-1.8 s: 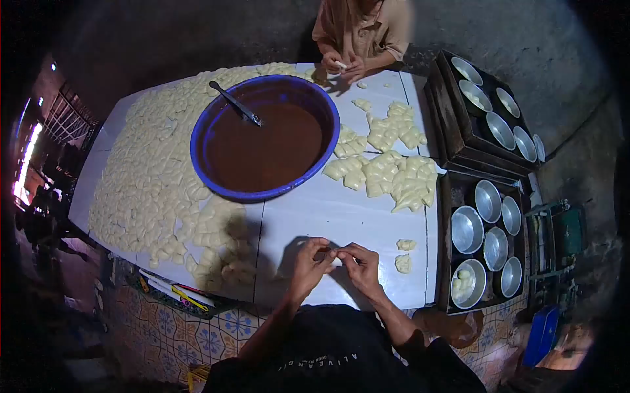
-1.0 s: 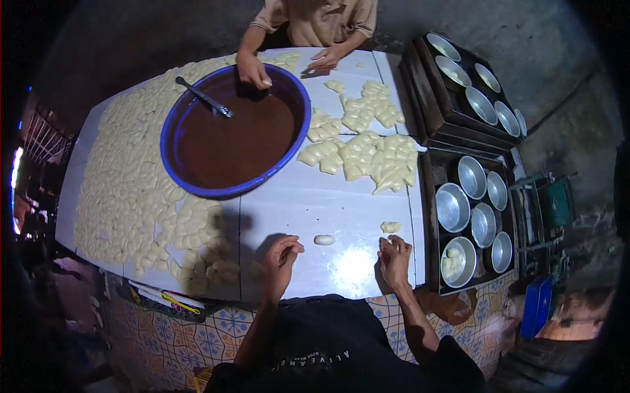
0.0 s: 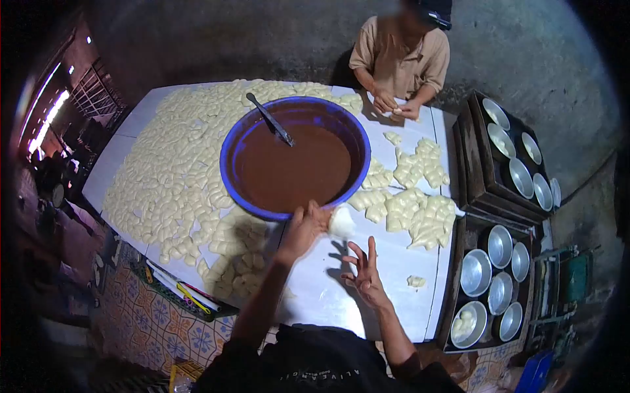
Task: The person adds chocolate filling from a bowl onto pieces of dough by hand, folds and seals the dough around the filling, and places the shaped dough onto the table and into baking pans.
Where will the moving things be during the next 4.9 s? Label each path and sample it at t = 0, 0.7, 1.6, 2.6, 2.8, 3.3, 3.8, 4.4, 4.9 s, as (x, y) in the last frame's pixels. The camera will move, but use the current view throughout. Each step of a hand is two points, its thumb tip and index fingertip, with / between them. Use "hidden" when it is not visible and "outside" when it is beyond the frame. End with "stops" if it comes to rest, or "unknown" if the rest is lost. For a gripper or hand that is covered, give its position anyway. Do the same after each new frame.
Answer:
pale dough piece: (341, 222) (337, 253) (350, 294) hidden hidden hidden hidden hidden hidden
pale dough piece: (415, 282) (415, 282) (415, 282) (370, 280) (352, 280) (363, 248) (323, 197) (349, 271) (348, 282)
left hand: (309, 202)/(338, 205) (315, 227)/(337, 235) (351, 289)/(349, 271) (354, 282)/(358, 272) (351, 279)/(352, 273) (299, 227)/(356, 229) (321, 183)/(322, 197) (342, 275)/(345, 264) (349, 283)/(346, 263)
right hand: (364, 281)/(370, 237) (350, 257)/(344, 251) (349, 292)/(350, 271) (377, 283)/(379, 272) (356, 277)/(353, 268) (365, 285)/(351, 243) (354, 259)/(359, 236) (355, 275)/(353, 265) (353, 281)/(353, 264)

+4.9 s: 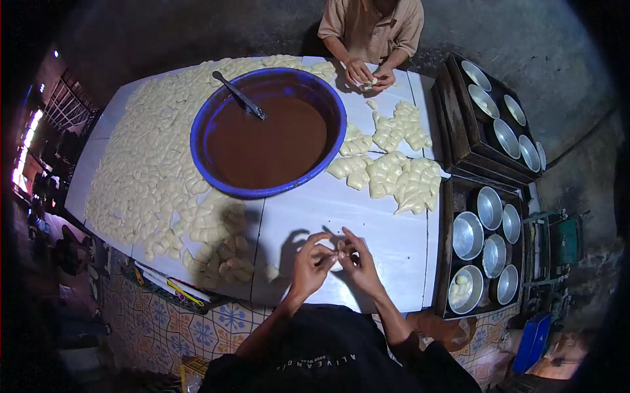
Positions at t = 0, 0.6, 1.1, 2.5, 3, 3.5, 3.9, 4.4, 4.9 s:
pale dough piece: (336, 255) (343, 237) stops
pale dough piece: hidden hidden (277, 265) (324, 209) (336, 242) (347, 257) (357, 254) stops
pale dough piece: hidden hidden hidden hidden hidden hidden hidden (236, 252) (324, 248)
left hand: (337, 257)/(331, 235) (237, 250)/(240, 244) (248, 262)/(248, 253) (289, 167)/(322, 187) (329, 249)/(329, 233) (343, 262)/(337, 242) (279, 244)/(278, 238) (237, 259)/(220, 240) (316, 250)/(313, 236)
right hand: (341, 253)/(339, 236) (354, 241)/(345, 228) (276, 275)/(269, 260) (340, 217)/(328, 213) (339, 245)/(338, 234) (345, 263)/(345, 247) (362, 262)/(368, 246) (244, 249)/(235, 238) (320, 249)/(319, 234)

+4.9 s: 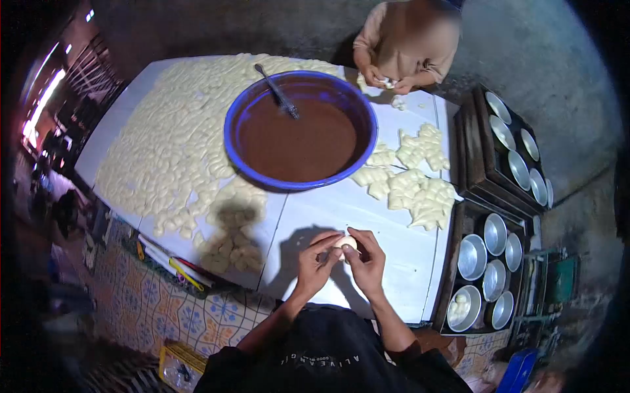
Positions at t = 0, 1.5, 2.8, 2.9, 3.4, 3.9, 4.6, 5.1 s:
pale dough piece: (345, 246) (344, 232) (372, 243) stops
pale dough piece: hidden hidden hidden hidden (306, 263) (307, 254) (308, 243) (308, 243)
pale dough piece: hidden hidden hidden hidden hidden (278, 242) (329, 224) (332, 226)
left hand: (338, 246)/(337, 233) (346, 240)/(345, 217) (225, 256)/(226, 251) (216, 265)/(214, 257) (263, 265)/(254, 246) (262, 264)/(230, 252) stops
right hand: (342, 246)/(343, 232) (352, 245)/(351, 229) (303, 255)/(297, 243) (273, 261)/(264, 244) (305, 264)/(307, 255) (282, 248)/(277, 235) (322, 222)/(325, 216) (255, 246)/(251, 244)

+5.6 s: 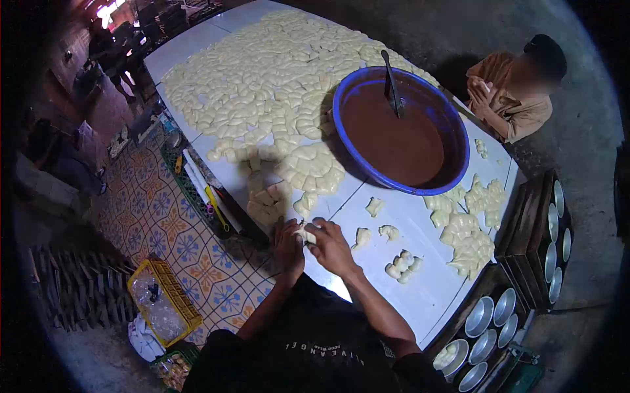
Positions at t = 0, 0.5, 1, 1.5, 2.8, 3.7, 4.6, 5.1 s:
pale dough piece: (307, 235) (354, 273) (354, 273) (354, 273) (354, 273) hidden hidden (431, 305)
pale dough piece: hidden (337, 226) (406, 260) (440, 248) (411, 268) hidden hidden hidden
cluster of filled dough balls: hidden hidden hidden hidden hidden (398, 261) (476, 306) (475, 313)
left hand: (308, 236)/(298, 227) (333, 236)/(331, 226) (402, 264)/(404, 248) (412, 198)/(443, 227) (407, 260)/(407, 255) (361, 273)/(368, 268) (417, 291)/(419, 293) (432, 296)/(438, 282)
right hand: (317, 242)/(313, 228) (372, 274)/(377, 256) (407, 259)/(412, 248) (434, 265)/(425, 224) (413, 263)/(414, 256) (402, 276)/(405, 245) (482, 308)/(489, 300) (431, 315)/(438, 304)

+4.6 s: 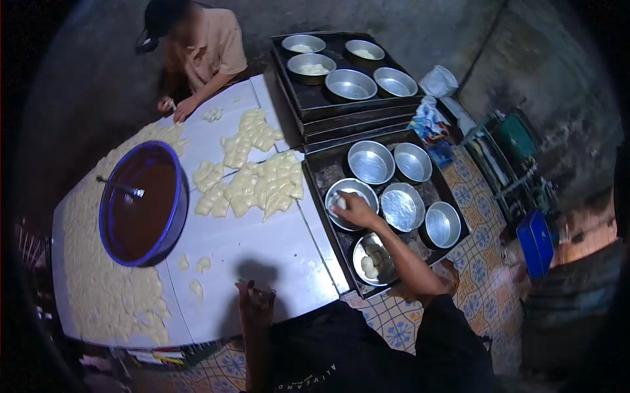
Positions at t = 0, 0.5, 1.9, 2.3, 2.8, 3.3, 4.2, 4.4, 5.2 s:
pale dough piece: (196, 290) (196, 290) (196, 290) (196, 290) (196, 290) (196, 290) (188, 286) (181, 261) (181, 263)
pale dough piece: hidden (250, 284) (148, 249) (175, 279) (194, 295) (197, 293) hidden hidden (198, 291)
left hand: (235, 284)/(247, 279) (229, 284)/(233, 264) (135, 233)/(161, 238) (192, 283)/(186, 268) (198, 289)/(197, 286) (172, 306)/(168, 303) (178, 287)/(184, 282) (132, 282)/(159, 259) (136, 259)/(171, 250)
right hand: (333, 205)/(338, 187) (252, 292)/(243, 281) (191, 260)/(189, 248) (193, 284)/(182, 273) (202, 286)/(198, 275) (205, 297)/(192, 283) (157, 294)/(160, 278) (176, 281)/(177, 255) (186, 260)/(183, 261)

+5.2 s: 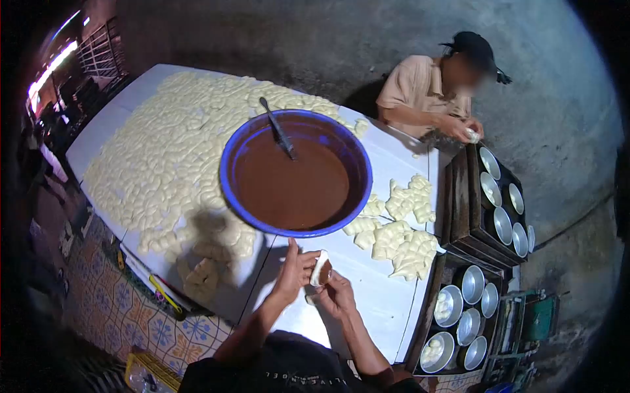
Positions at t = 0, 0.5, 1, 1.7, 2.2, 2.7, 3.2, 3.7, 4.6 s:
pale dough piece: (321, 269) (330, 295) (313, 320) (313, 289) stops
pale dough piece: (315, 275) (315, 275) (315, 275) (324, 264) (324, 290) (303, 192) (320, 267) (328, 290) (313, 278)
left hand: (291, 236)/(323, 252) (327, 295)/(326, 290) (306, 313)/(307, 289) (296, 284)/(298, 277) (320, 287)/(322, 285) (323, 193)/(307, 200) (285, 237)/(318, 250) (323, 293)/(324, 283) (276, 278)/(273, 267)
right hand: (329, 271)/(321, 266) (334, 290)/(332, 285) (313, 315)/(303, 301) (320, 273)/(319, 258) (329, 282)/(319, 268) (344, 284)/(334, 251) (331, 273)/(320, 269) (332, 287)/(333, 278) (320, 282)/(313, 268)

